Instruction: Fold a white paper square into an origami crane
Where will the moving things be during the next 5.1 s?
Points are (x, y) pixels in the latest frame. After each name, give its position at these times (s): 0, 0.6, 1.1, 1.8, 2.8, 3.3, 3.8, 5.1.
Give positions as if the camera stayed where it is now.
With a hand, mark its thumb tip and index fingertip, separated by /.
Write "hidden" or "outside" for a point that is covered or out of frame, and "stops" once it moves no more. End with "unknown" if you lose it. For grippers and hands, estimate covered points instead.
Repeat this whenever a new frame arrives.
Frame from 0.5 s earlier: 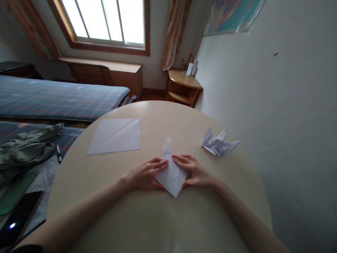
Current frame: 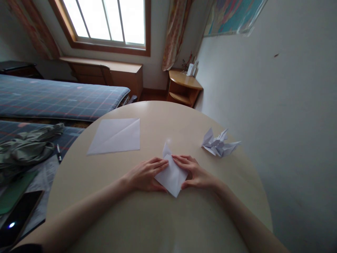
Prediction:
partly folded white origami paper: (172, 173) (171, 173) (169, 172) (164, 172) (166, 173) (168, 170) (168, 171) (168, 166)
left hand: (165, 192)/(172, 164) (158, 172)/(169, 160) (158, 167)/(167, 159) (158, 160)/(160, 159) (156, 158)/(162, 155) (160, 162)/(163, 156) (169, 167)/(162, 160) (163, 160)/(167, 160)
right hand: (180, 189)/(171, 158) (181, 185)/(172, 157) (177, 172)/(170, 156) (177, 171)/(169, 157) (168, 165)/(165, 163) (172, 164)/(168, 165) (170, 166)/(165, 164) (173, 163)/(168, 157)

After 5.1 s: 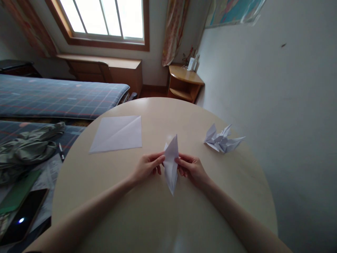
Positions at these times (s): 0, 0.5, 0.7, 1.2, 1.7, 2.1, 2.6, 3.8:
left hand: (166, 157)/(170, 157) (167, 159)/(169, 161) (167, 162)/(169, 163) (174, 179)/(170, 152) (165, 171)/(170, 152) (165, 167)/(169, 150) (163, 160)/(163, 150) (170, 163)/(166, 153)
right hand: (176, 160)/(170, 154) (177, 159)/(178, 157) (173, 162)/(178, 167) (171, 164)/(172, 169) (173, 161)/(175, 166) (173, 161)/(174, 164) (175, 160)/(173, 163) (175, 160)/(171, 163)

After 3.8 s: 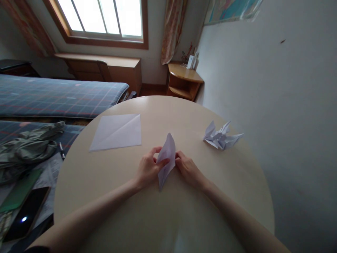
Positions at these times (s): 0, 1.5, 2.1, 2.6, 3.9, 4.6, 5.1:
partly folded white origami paper: (166, 160) (168, 161) (168, 169) (168, 168) (169, 164) (170, 161) (169, 160)
left hand: (169, 160)/(165, 151) (158, 155)/(168, 151) (172, 169)/(169, 153) (168, 160)/(171, 161) (159, 156)/(164, 158) (164, 157)/(163, 149) (165, 156)/(161, 158)
right hand: (174, 157)/(170, 160) (174, 156)/(176, 166) (172, 162)/(172, 171) (173, 161)/(174, 169) (182, 159)/(174, 158) (177, 157)/(181, 164) (177, 157)/(180, 162)

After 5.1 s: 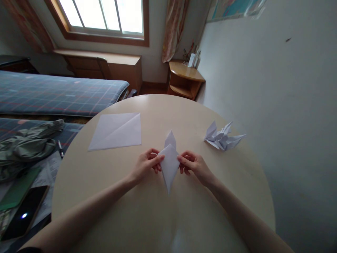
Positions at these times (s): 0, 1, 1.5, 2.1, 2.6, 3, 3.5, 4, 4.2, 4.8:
partly folded white origami paper: (170, 161) (171, 157) (172, 154) (173, 153) (174, 155) (172, 160) (171, 161) stops
left hand: (166, 156)/(161, 158) (171, 166)/(168, 176) (173, 170)/(170, 175) (175, 176)/(172, 183) (175, 174)/(170, 184) (164, 157)/(164, 148) (163, 158)/(165, 149) (164, 160)/(165, 150) (164, 161)/(165, 150) (167, 167)/(166, 153)
right hand: (178, 158)/(181, 162) (176, 158)/(177, 168) (173, 162)/(176, 171) (175, 159)/(179, 169) (180, 154)/(182, 161) (178, 157)/(179, 164) stops

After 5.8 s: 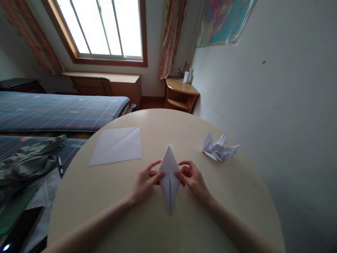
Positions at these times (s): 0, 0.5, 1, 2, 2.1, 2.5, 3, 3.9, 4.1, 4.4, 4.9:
partly folded white origami paper: (170, 179) (169, 180) (170, 177) (170, 175) (170, 175) (166, 179) (164, 183) (166, 176) stops
left hand: (166, 172)/(163, 163) (168, 176)/(166, 175) (160, 165)/(162, 177) (161, 167)/(158, 177) (160, 167)/(158, 176) (161, 169)/(159, 172) (155, 170)/(159, 166) (168, 200)/(166, 177) (168, 203)/(163, 177) (166, 207)/(163, 177) (164, 200)/(167, 182)
right hand: (176, 172)/(179, 167) (174, 173)/(176, 173) (177, 169)/(184, 180) (179, 170)/(184, 178) (179, 171)/(183, 178) (180, 174)/(186, 188) (171, 185)/(163, 174) (171, 187)/(167, 170) (172, 187)/(168, 169) (172, 187)/(169, 169) (180, 178)/(177, 162)

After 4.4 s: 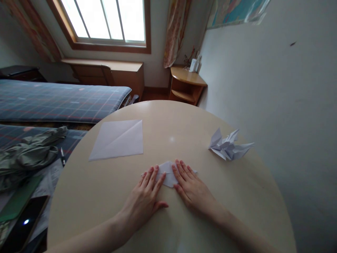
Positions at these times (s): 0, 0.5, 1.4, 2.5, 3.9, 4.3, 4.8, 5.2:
left hand: (168, 204)/(166, 174) (167, 198)/(169, 179) (164, 185)/(168, 181) (166, 175)/(167, 180) (168, 173)/(165, 175) (168, 174)/(165, 173) (163, 174)/(162, 171) (160, 175)/(163, 172)
right hand: (175, 184)/(172, 166) (183, 175)/(181, 159) (177, 183)/(170, 180) (173, 174)/(174, 178) (174, 172)/(175, 175) (174, 173)/(174, 175) (176, 173)/(179, 171) (181, 171)/(179, 165)

